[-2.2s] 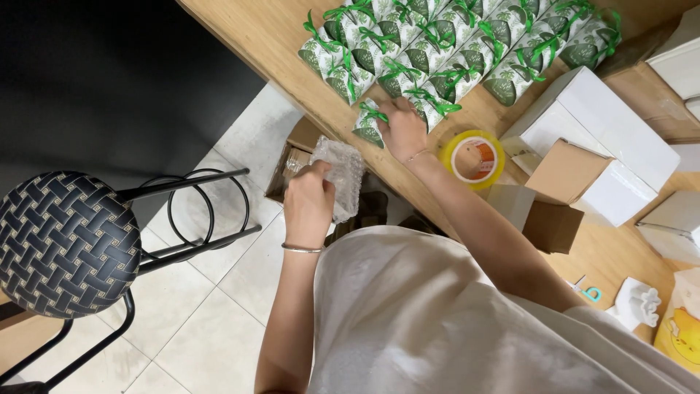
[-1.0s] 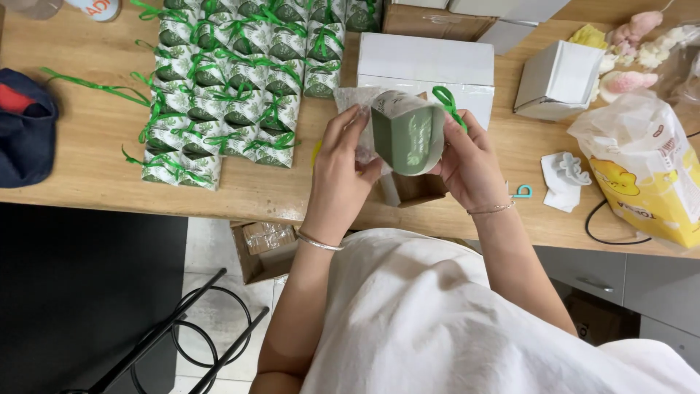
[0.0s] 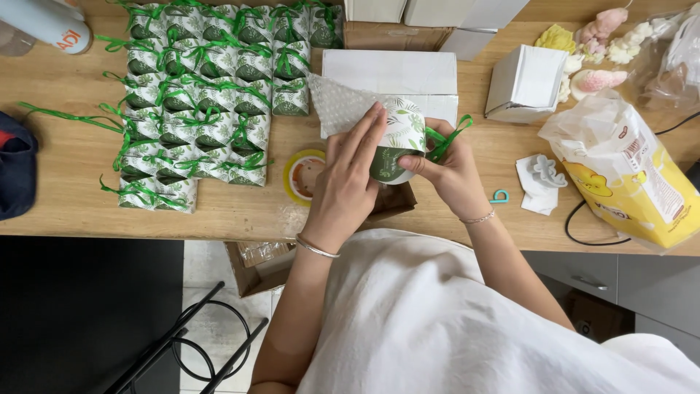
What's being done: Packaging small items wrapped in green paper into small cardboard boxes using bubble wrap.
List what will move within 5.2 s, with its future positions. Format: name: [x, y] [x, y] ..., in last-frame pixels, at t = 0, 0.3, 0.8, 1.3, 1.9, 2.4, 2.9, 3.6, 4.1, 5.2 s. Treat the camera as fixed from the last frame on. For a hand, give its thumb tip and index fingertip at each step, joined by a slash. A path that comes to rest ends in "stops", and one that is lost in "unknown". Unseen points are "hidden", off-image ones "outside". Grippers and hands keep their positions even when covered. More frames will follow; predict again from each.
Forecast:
green leaf-print gift box with ribbon: [398, 139] [392, 140] [395, 138] [388, 151] [406, 130] [387, 141] [361, 153] [364, 152] [372, 152] [384, 156]
clear bubble wrap pouch: [341, 104] [340, 107] [318, 120] [310, 111] [346, 106] [337, 97] [361, 107] [382, 118] stops
left hand: [364, 180]/[385, 111] [362, 181]/[371, 113] [368, 178]/[378, 120] [398, 190]/[373, 116] [387, 163]/[360, 118] [392, 179]/[345, 128] [380, 161]/[332, 114] [393, 165]/[341, 129] [397, 169]/[345, 131] [413, 164]/[370, 143]
right hand: [401, 162]/[408, 127] [387, 162]/[408, 131] [380, 159]/[419, 137] [393, 163]/[412, 139] [402, 167]/[437, 132] [389, 185]/[396, 140] [413, 154]/[417, 131] [408, 156]/[407, 145] [402, 157]/[413, 145] [417, 158]/[422, 148]

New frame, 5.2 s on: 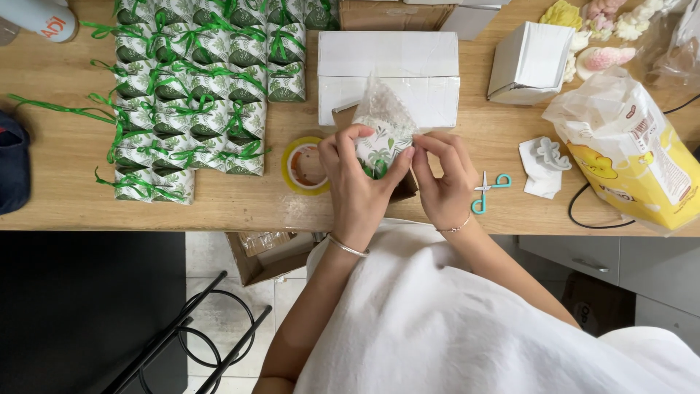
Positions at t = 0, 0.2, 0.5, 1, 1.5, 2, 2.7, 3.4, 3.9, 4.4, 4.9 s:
green leaf-print gift box with ribbon: [382, 147] [374, 149] [368, 149] [368, 143] [369, 140] [374, 160] [378, 162] [381, 153] [375, 137] [362, 132] [381, 140]
clear bubble wrap pouch: [383, 109] [381, 116] [373, 121] [373, 132] [370, 128] [375, 149] [380, 154] [385, 144] [387, 126] [369, 117] [388, 132]
left hand: [412, 154]/[367, 133] [414, 160]/[355, 127] [394, 159]/[351, 132] [379, 148]/[344, 128] [388, 154]/[355, 111] [382, 144]/[365, 125] [395, 150]/[367, 128] [400, 159]/[354, 111] [398, 142]/[357, 110] [375, 131]/[334, 114] [383, 150]/[359, 130]
right hand: [415, 147]/[420, 137] [402, 155]/[410, 134] [397, 151]/[399, 137] [393, 142]/[392, 136] [399, 137]/[400, 137] [400, 141]/[400, 139] [403, 147]/[405, 140] [406, 159]/[405, 149] [398, 173]/[402, 161] [393, 163]/[399, 158] [386, 176]/[392, 169]

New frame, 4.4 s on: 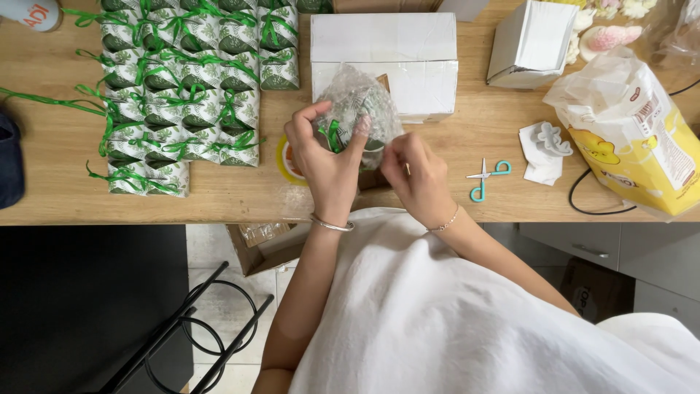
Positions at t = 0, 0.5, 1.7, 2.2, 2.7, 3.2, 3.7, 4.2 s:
green leaf-print gift box with ribbon: [354, 123] [375, 131] [387, 148] [385, 147] [372, 148] [450, 139] [433, 156] [408, 158]
clear bubble wrap pouch: [361, 107] [382, 123] [385, 140] [382, 147] [370, 144] [443, 128] [433, 151] [408, 149]
small white cardboard box: [374, 178] [374, 178] [374, 178] [374, 178] [374, 178] [374, 178] [393, 162] [380, 164]
left hand: [367, 122]/[325, 105] [376, 141]/[352, 120] [370, 163]/[343, 119] [367, 144]/[363, 143] [383, 169]/[379, 171] [374, 164]/[370, 160] [411, 160]/[404, 147] [390, 186]/[395, 143]
right hand: [387, 154]/[393, 149] [380, 168]/[386, 161] [403, 151]/[408, 145] [400, 150]/[420, 108] [378, 184]/[374, 152] [477, 133]/[480, 123] [457, 154]/[457, 133] [430, 140]/[437, 138]

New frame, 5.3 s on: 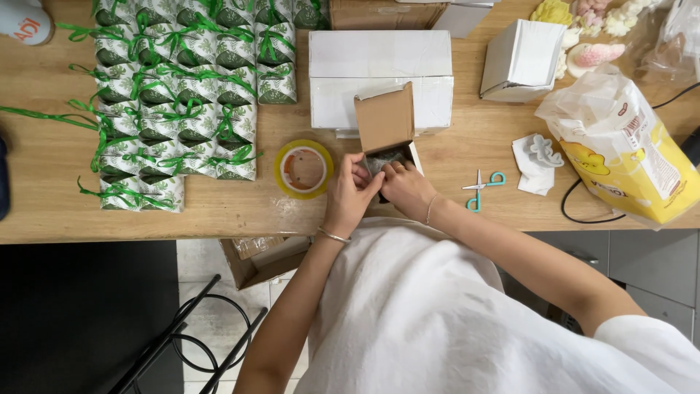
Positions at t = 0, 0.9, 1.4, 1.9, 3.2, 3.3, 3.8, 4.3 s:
green leaf-print gift box with ribbon: [383, 166] [398, 168] hidden hidden hidden hidden hidden hidden
clear bubble wrap pouch: [382, 164] [397, 163] hidden hidden hidden hidden hidden hidden
small white cardboard box: [392, 166] [400, 169] [397, 158] [395, 157] outside outside outside outside
left hand: [382, 175]/[362, 156] [401, 199]/[391, 176] [392, 189]/[361, 156] [388, 190]/[365, 151] [387, 208]/[381, 194] [388, 214]/[382, 201] [394, 221]/[383, 208] [404, 208]/[392, 194]
right hand: [392, 190]/[389, 182] [410, 105]/[430, 55] [421, 178]/[417, 168] [409, 188]/[396, 173] outside outside outside [527, 10]/outside

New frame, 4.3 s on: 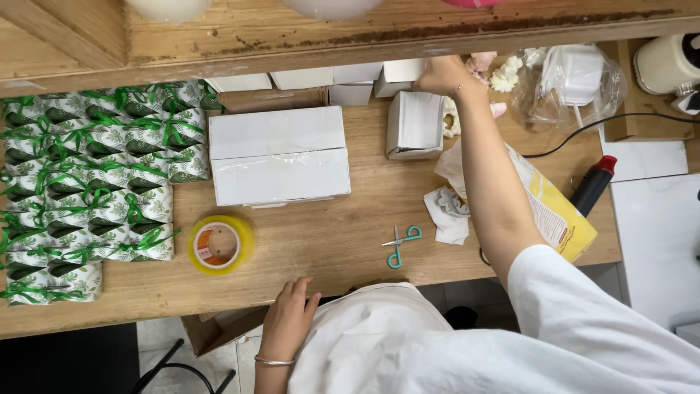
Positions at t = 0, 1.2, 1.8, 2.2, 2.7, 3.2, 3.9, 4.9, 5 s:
small white cardboard box: [399, 77] [375, 95] stops
small white cardboard box with taped lid: [416, 125] [381, 240] [278, 279] [284, 292] [275, 275] [309, 273] [287, 254] stops
yellow and white plastic tissue pack: [536, 199] [536, 199] [536, 199] [536, 199] [536, 199] [536, 199] [510, 196] [218, 300] [176, 325]
left hand: [319, 294]/[309, 279] [358, 292]/[327, 222] [283, 320]/[237, 252] [281, 337]/[252, 263] [271, 318]/[252, 243] [279, 281]/[284, 272] [263, 312]/[270, 287] outside/[103, 373] outside/[108, 377]
right hand: [415, 87]/[421, 54] [377, 253]/[363, 207] [286, 315]/[275, 236] [279, 324]/[262, 263] [276, 308]/[259, 267] [315, 195]/[322, 205] [471, 208]/[499, 148] [301, 308]/[280, 298] unknown

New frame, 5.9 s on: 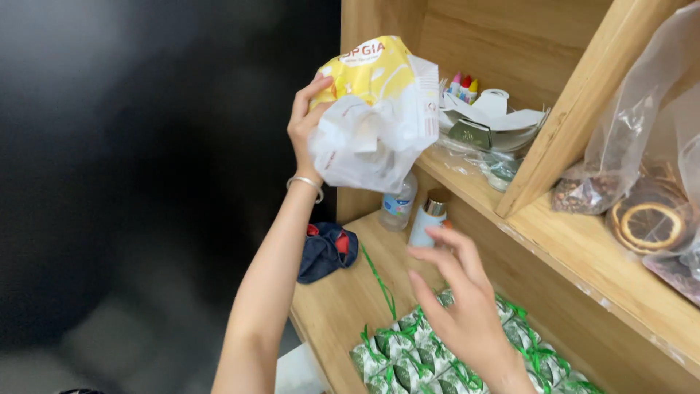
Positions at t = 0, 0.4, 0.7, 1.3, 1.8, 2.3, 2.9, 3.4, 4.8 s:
yellow and white plastic tissue pack: [372, 115] [383, 95] [390, 82] hidden hidden hidden hidden hidden hidden
left hand: [344, 114]/[343, 110] [355, 95]/[360, 86] [351, 116]/[359, 81] [443, 328]/[445, 318] outside outside outside outside outside
right hand: [415, 278]/[415, 254] [356, 143]/[344, 111] [373, 150]/[366, 122] outside/[581, 393] outside outside outside outside outside

